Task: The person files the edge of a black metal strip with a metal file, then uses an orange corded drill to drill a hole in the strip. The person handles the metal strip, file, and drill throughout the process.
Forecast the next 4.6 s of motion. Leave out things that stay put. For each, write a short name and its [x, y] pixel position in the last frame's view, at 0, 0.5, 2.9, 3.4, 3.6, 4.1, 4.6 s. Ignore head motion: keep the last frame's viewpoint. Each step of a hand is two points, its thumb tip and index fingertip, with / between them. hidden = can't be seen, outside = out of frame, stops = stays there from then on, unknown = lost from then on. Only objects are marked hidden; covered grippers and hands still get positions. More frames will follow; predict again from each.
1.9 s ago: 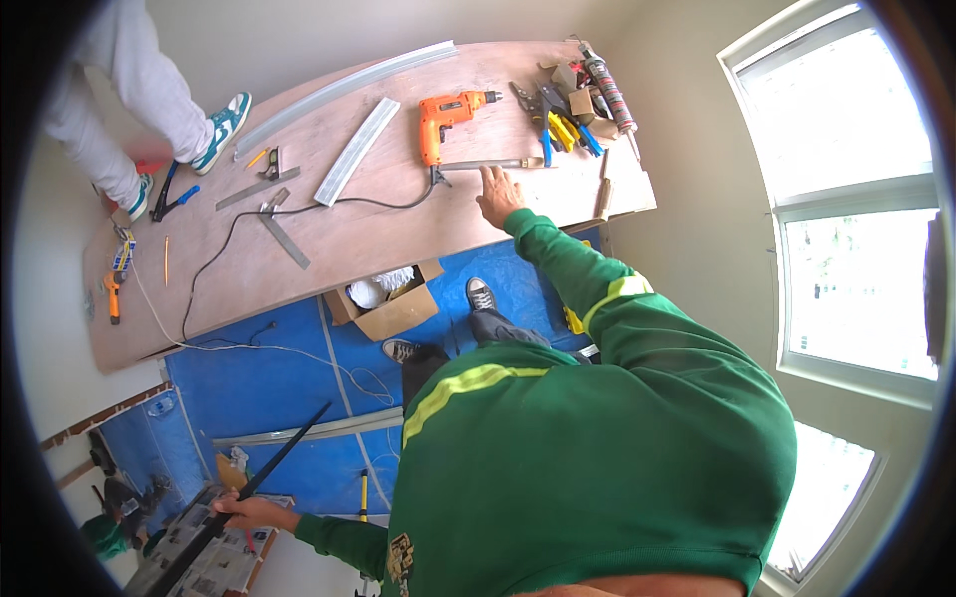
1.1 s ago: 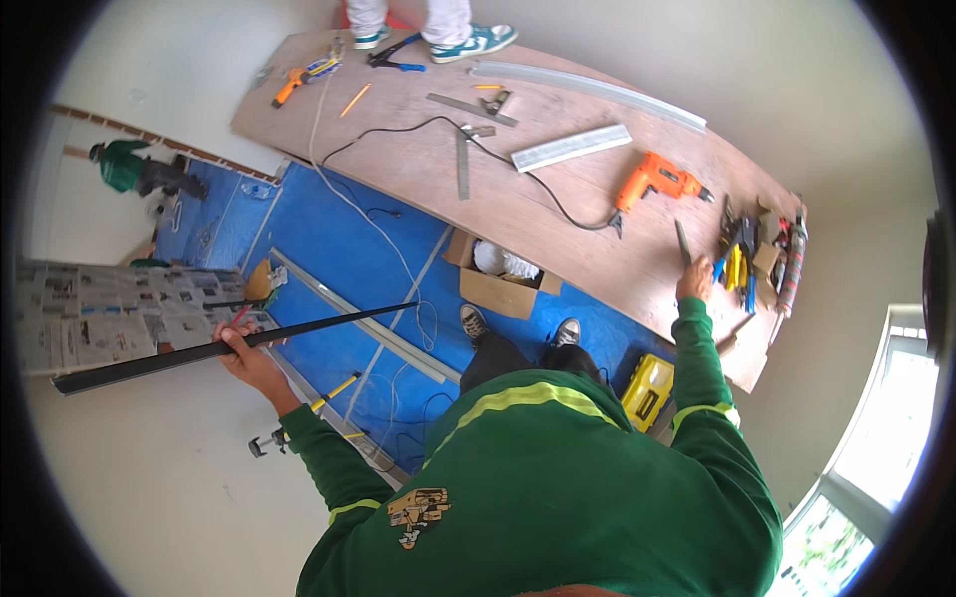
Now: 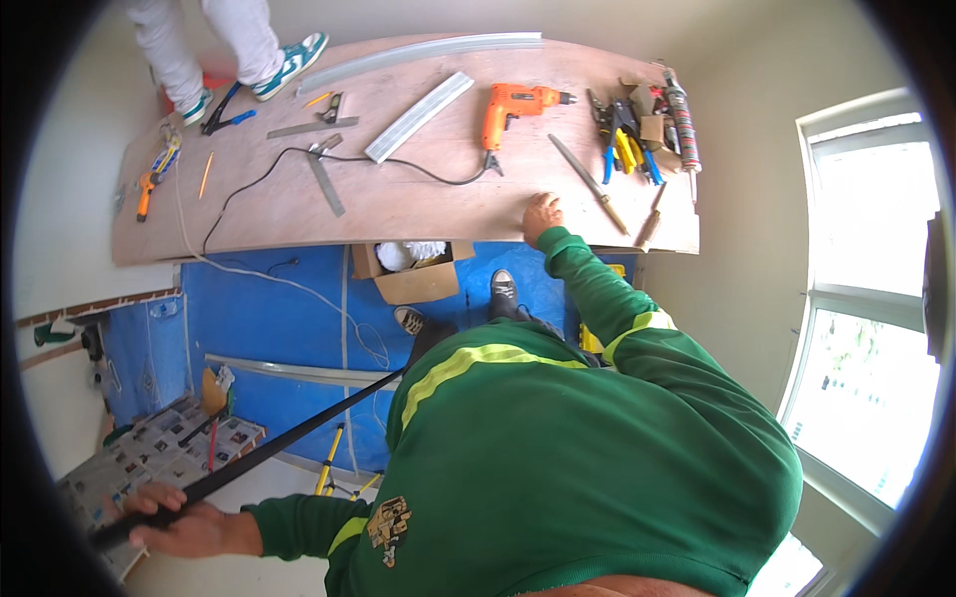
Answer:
long black metal strip: [254, 457] [250, 458] hidden hidden hidden [241, 483] [343, 249]
orange corded drill: [515, 101] [515, 101] [515, 101] [515, 101] [515, 101] [516, 101] [542, 84]
left hand: [130, 539]/[111, 487] [155, 559]/[126, 505] unknown
right hand: [532, 222]/[544, 196] [536, 221]/[548, 197] [452, 311]/[438, 281] [384, 257]/[389, 216] [405, 254]/[424, 218] [486, 128]/[533, 125] [527, 94]/[534, 100]

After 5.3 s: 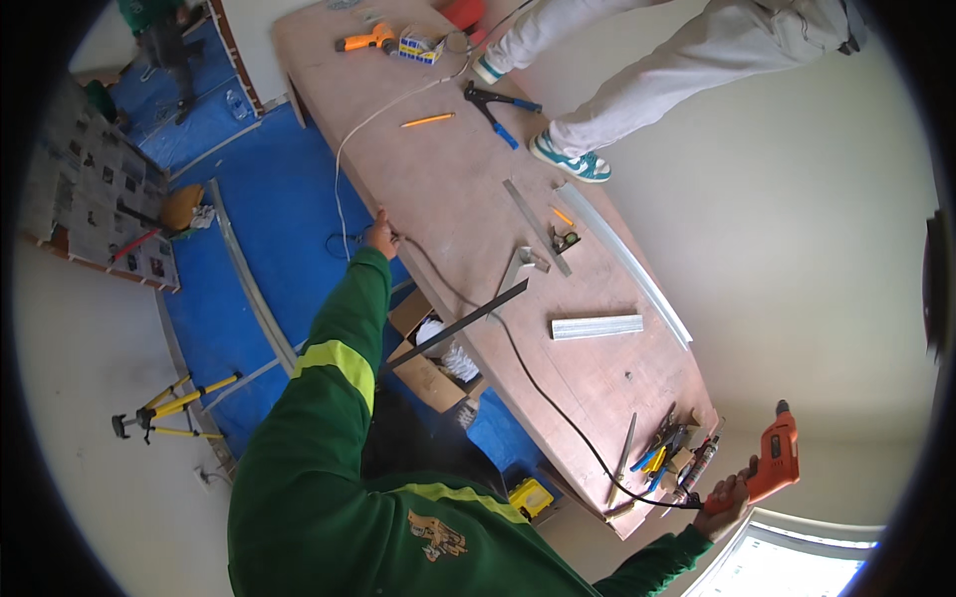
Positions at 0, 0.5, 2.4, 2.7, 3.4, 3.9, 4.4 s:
orange corded drill: [777, 455] [716, 415] [625, 424] [524, 510] outside [534, 576] [563, 543]
left hand: [381, 206]/[393, 219] [392, 78]/[396, 72] unknown
right hand: [740, 481]/[756, 459] [683, 438]/[694, 426] [611, 440]/[621, 412] [544, 495]/[536, 473] [452, 591]/[439, 561] [496, 571]/[497, 536] [526, 545]/[535, 505]

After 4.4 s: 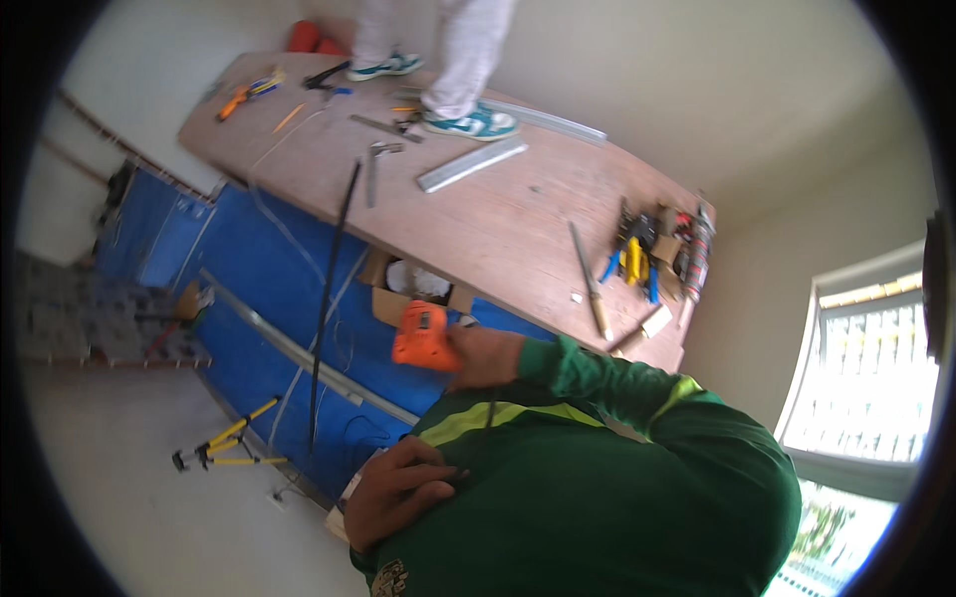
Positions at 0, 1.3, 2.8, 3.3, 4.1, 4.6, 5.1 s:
orange corded drill: [424, 337] [361, 360] [227, 400] [252, 409] [277, 398] [288, 389] [284, 392]
black power plug with cord: [275, 498] [275, 498] [275, 498] [275, 498] [286, 497] [286, 498] [294, 474]
left hand: [452, 495]/[458, 474] [325, 535]/[328, 514] [287, 468]/[292, 466] [288, 492]/[294, 489] [301, 491]/[306, 494] [300, 488]/[307, 494] [309, 467]/[315, 469]
right hand: [454, 386]/[457, 340] [394, 368]/[386, 359] [239, 417]/[238, 407] [249, 431]/[252, 420] [271, 419]/[276, 409] [288, 408]/[288, 400] [284, 409]/[284, 401]

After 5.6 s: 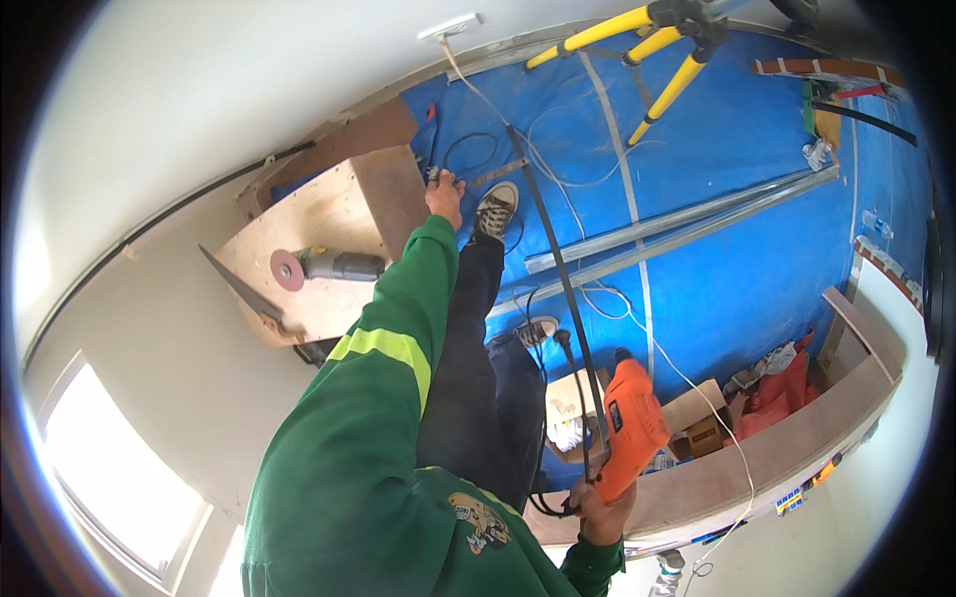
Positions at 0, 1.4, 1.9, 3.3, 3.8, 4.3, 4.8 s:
orange corded drill: [632, 421] [637, 396] [610, 390] [611, 398] [607, 389] [654, 451] [620, 535]
left hand: [451, 172]/[448, 173] [471, 53]/[479, 59] [456, 43]/[469, 48] [464, 62]/[457, 55] [440, 50]/[438, 44] [516, 167]/[517, 184] [647, 526]/[651, 509]
right hand: [580, 485]/[601, 464] [593, 447]/[611, 418] [572, 454]/[588, 418] [571, 454]/[585, 428] [577, 437]/[578, 422] [591, 502]/[610, 456] [546, 532]/[569, 496]

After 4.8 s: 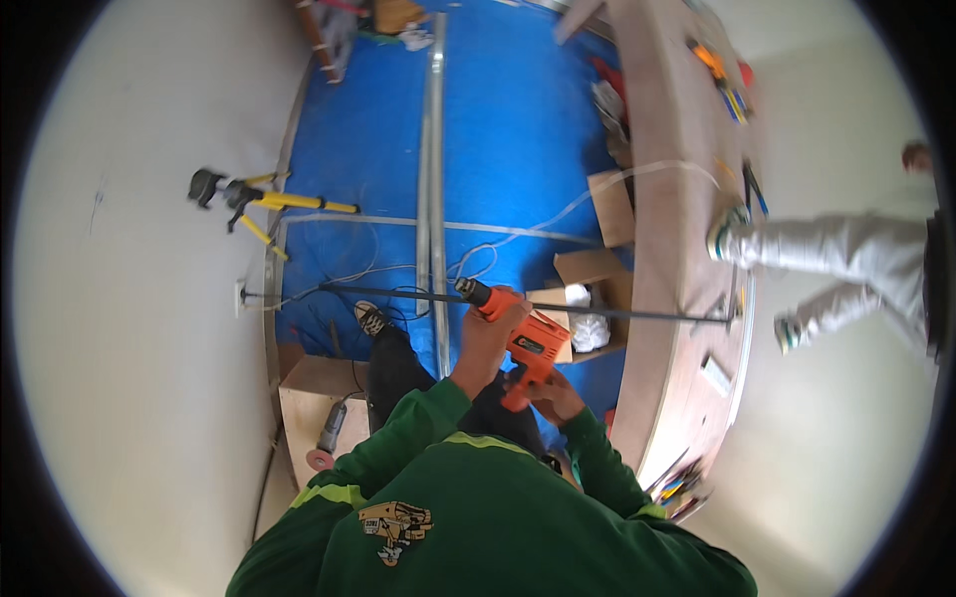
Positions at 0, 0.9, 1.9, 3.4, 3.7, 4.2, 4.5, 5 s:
orange corded drill: [526, 331] [647, 420] [643, 468] [690, 424] stops
yellow-orange cordless drill: [710, 63] [710, 63] [710, 63] [710, 63] [710, 63] [703, 61] [695, 67] [719, 197]
left hand: [525, 305]/[518, 296] [629, 415]/[632, 397] [631, 459]/[633, 448] [630, 212]/[633, 190] [684, 81]/[688, 58] [685, 65]/[679, 45] [680, 73]/[662, 64] [705, 253]/[695, 253]
right hand: [526, 391]/[515, 359] [551, 472]/[548, 468] [548, 496]/[544, 489] [691, 249]/[702, 237] [672, 221]/[691, 215] [665, 223]/[681, 219] [665, 223]/[684, 216] [716, 244]/[688, 224]

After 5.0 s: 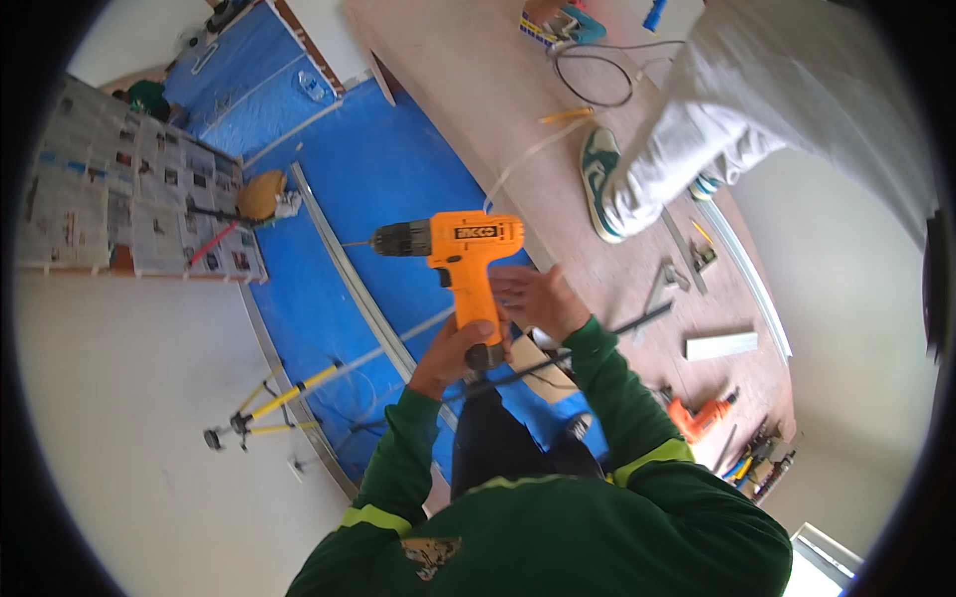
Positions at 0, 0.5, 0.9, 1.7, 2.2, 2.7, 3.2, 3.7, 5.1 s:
orange corded drill: [702, 418] [702, 418] [702, 418] [702, 418] [702, 418] [702, 418] [684, 406] [748, 424] [783, 480]
yellow-orange cordless drill: [466, 246] [706, 452] [707, 485] [678, 533] [673, 547] [761, 398] [765, 396] [774, 409] [774, 409]
left hand: [488, 326]/[502, 315] [612, 410]/[643, 409] [704, 400]/[703, 420] [737, 444]/[719, 469] [740, 404]/[730, 430] [703, 411]/[699, 414] [693, 413]/[690, 387] [766, 411]/[748, 403] [823, 443]/[810, 435]
right hand: [534, 276]/[502, 267] [684, 464]/[662, 449] [684, 487]/[684, 473] [651, 514]/[667, 504] [648, 527]/[659, 517] [755, 408]/[764, 399] [756, 402]/[767, 393] [729, 459]/[730, 429] [748, 497]/[759, 476]

